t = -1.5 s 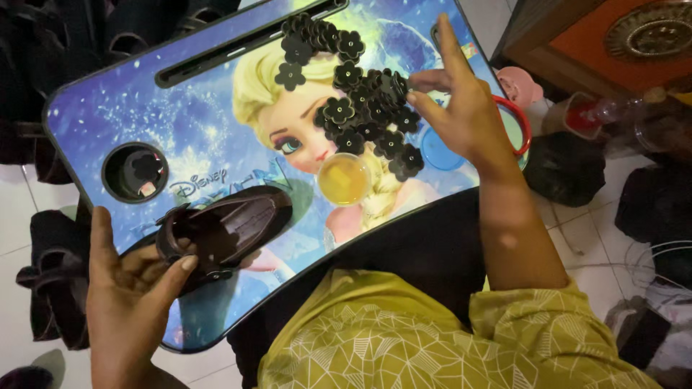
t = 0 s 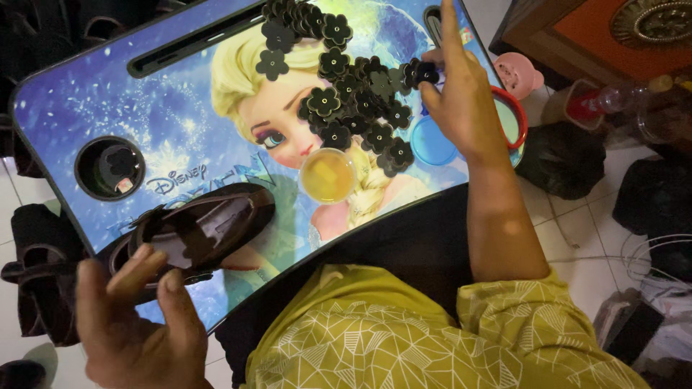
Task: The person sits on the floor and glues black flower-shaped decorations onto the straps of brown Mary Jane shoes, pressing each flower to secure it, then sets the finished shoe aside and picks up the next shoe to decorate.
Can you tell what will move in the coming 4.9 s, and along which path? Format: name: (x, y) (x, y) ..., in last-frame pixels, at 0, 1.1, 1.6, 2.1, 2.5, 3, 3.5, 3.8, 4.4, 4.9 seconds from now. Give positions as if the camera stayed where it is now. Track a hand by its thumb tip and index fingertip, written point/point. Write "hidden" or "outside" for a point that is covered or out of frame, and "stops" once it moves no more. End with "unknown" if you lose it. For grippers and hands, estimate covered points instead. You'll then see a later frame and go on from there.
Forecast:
black flower decoration: (423, 75) (224, 327) (285, 239) hidden hidden hidden hidden hidden hidden hidden
black flower decoration: hidden hidden hidden (307, 141) (302, 147) (339, 153) (328, 165) (329, 172) (329, 172) hidden
left hand: (173, 285)/(91, 280) (222, 331)/(178, 318) (210, 345)/(188, 329) (224, 328)/(212, 310) (231, 328)/(220, 313) (237, 336)/(226, 321) (235, 334)/(224, 318) (235, 336)/(223, 321) (242, 332)/(232, 316) (217, 342)/(206, 326)
right hand: (428, 85)/(454, 3) (244, 311)/(263, 219) (299, 221)/(315, 160) (304, 145)/(324, 75) (298, 163)/(318, 88) (347, 155)/(380, 89) (320, 184)/(314, 109) (347, 159)/(366, 100) (364, 156)/(401, 93) (290, 136)/(284, 75)

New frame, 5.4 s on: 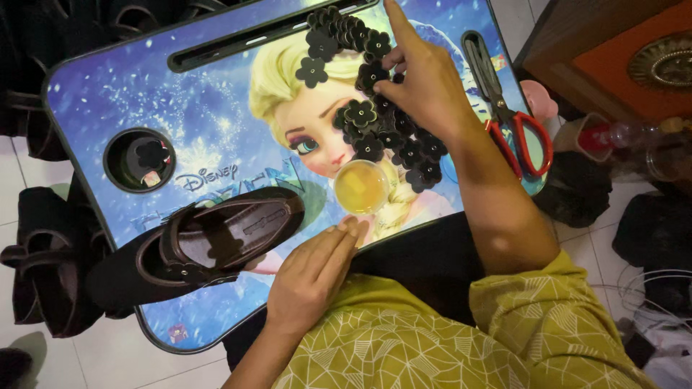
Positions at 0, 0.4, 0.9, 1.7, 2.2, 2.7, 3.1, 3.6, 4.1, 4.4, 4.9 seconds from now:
black flower decoration: (372, 77) (374, 78) (338, 272) (325, 255) (329, 254) (340, 258) (338, 265) (334, 264) (331, 262) (332, 263) (336, 267)
left hand: (348, 252)/(349, 230) (342, 264)/(344, 239) (325, 283)/(329, 264) (306, 280)/(301, 253) (307, 284)/(303, 255) (303, 297)/(299, 256) (297, 301)/(286, 258) (296, 300)/(287, 261) (292, 296)/(283, 258) (288, 299)/(280, 261) (293, 305)/(284, 266)
right hand: (379, 90)/outside (386, 83)/(409, 4) (344, 294)/(342, 269) (335, 251)/(342, 221) (342, 271)/(361, 255) (343, 301)/(315, 287) (346, 297)/(320, 288) (334, 269)/(345, 248) (322, 265)/(351, 251) (337, 305)/(343, 295) (337, 320)/(306, 308)

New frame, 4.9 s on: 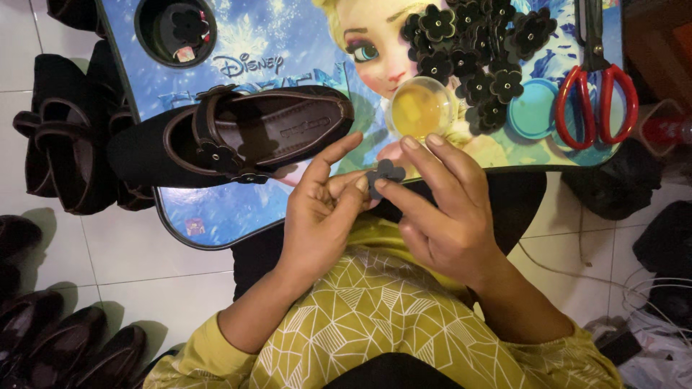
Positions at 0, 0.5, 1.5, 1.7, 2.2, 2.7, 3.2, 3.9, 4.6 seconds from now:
dark Mary Jane shoe: (230, 137) (230, 137) (230, 137) (230, 137) (233, 147) (234, 169) (235, 175) (236, 174) (233, 170)
black flower decoration: (385, 178) (378, 183) (274, 269) (219, 279) (60, 243) (68, 283) (71, 282) (79, 265) (73, 264)
left hand: (363, 182)/(358, 138) (357, 183)/(352, 138) (255, 266)/(261, 217) (184, 300)/(197, 263) outside (28, 282)/(6, 220) outside/(4, 228) (57, 276)/(20, 216) (62, 264)/(34, 222)
right hand: (413, 208)/(385, 183) (415, 206)/(393, 176) (294, 265)/(288, 267) (253, 270)/(227, 268) (64, 246)/(49, 161) (97, 281)/(97, 217) (117, 274)/(120, 218) (115, 266)/(114, 214) (109, 272)/(84, 218)

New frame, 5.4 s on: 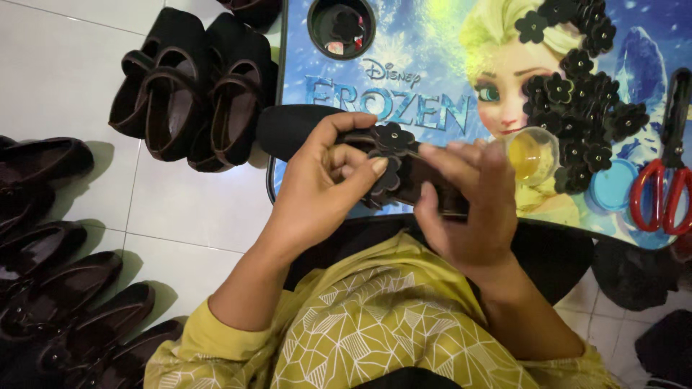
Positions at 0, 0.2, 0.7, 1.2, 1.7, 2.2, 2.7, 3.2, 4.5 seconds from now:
dark Mary Jane shoe: (373, 155) (377, 156) (380, 141) (370, 136) (372, 126) (366, 128) (363, 131) (357, 138) (334, 166)
black flower decoration: (386, 172) (392, 175) (397, 144) (359, 131) (371, 123) hidden hidden hidden (291, 191)
left hand: (381, 168)/(370, 122) (393, 174)/(377, 118) (400, 139)/(378, 86) (404, 82)/(390, 17) (380, 147)/(340, 84) (354, 132)/(320, 77) (369, 185)/(280, 135) (360, 192)/(286, 139) (243, 190)/(172, 146)
right hand: (424, 180)/(487, 142) (414, 169)/(431, 115) (409, 130)/(433, 62) (409, 183)/(516, 81) (396, 119)/(414, 41) (380, 111)/(377, 44) (357, 143)/(321, 98) (346, 141)/(339, 82) (369, 195)/(427, 113)

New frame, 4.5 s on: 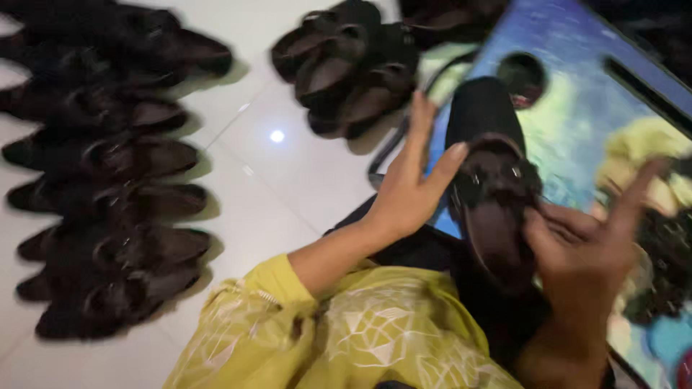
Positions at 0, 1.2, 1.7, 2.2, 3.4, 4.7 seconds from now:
dark Mary Jane shoe: (493, 182) (69, 48) (200, 27) hidden hidden hidden
black flower decoration: (480, 178) (154, 67) hidden hidden hidden hidden
small clear cup of yellow glue: (623, 263) (623, 263) (623, 263) (623, 263) (638, 302) (681, 278)
left hand: (460, 155)/(413, 92) (50, 7)/(36, 13) unknown
right hand: (534, 218)/(652, 177) (464, 188)/(552, 155) (523, 193)/(521, 155) (568, 269)/(565, 237) outside/(664, 353) outside

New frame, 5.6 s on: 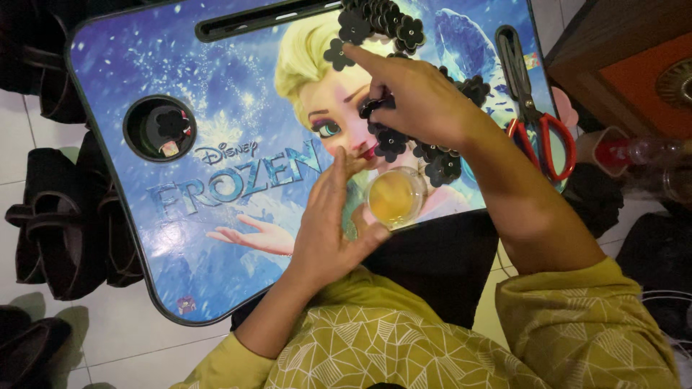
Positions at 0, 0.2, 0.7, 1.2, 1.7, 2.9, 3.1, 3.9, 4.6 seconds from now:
black flower decoration: (373, 108) (364, 101) (332, 132) (322, 127) (318, 123) (318, 130) stops
black flower decoration: hidden hidden hidden hidden (370, 106) (337, 139) (327, 141) (327, 133) (327, 133)
black flower decoration: hidden hidden hidden hidden hidden (373, 127) (369, 131) (327, 146) (323, 145)
black flower decoration: hidden hidden hidden hidden hidden hidden hidden (371, 121) (342, 151)
left hand: (386, 227)/(337, 147) (358, 198)/(312, 137) (329, 147)/(299, 107) (344, 164)/(330, 127) (345, 163)/(330, 129) (324, 151)/(318, 145) (323, 155)/(299, 126) (340, 159)/(314, 129) (326, 162)/(313, 123)
right hand: (380, 118)/(350, 46) (374, 98)/(361, 29) (397, 144)/(365, 73) (398, 137)/(373, 69) (382, 99)/(383, 22) (396, 143)/(365, 84) (390, 130)/(366, 51) (380, 139)/(357, 52) (384, 108)/(369, 40)

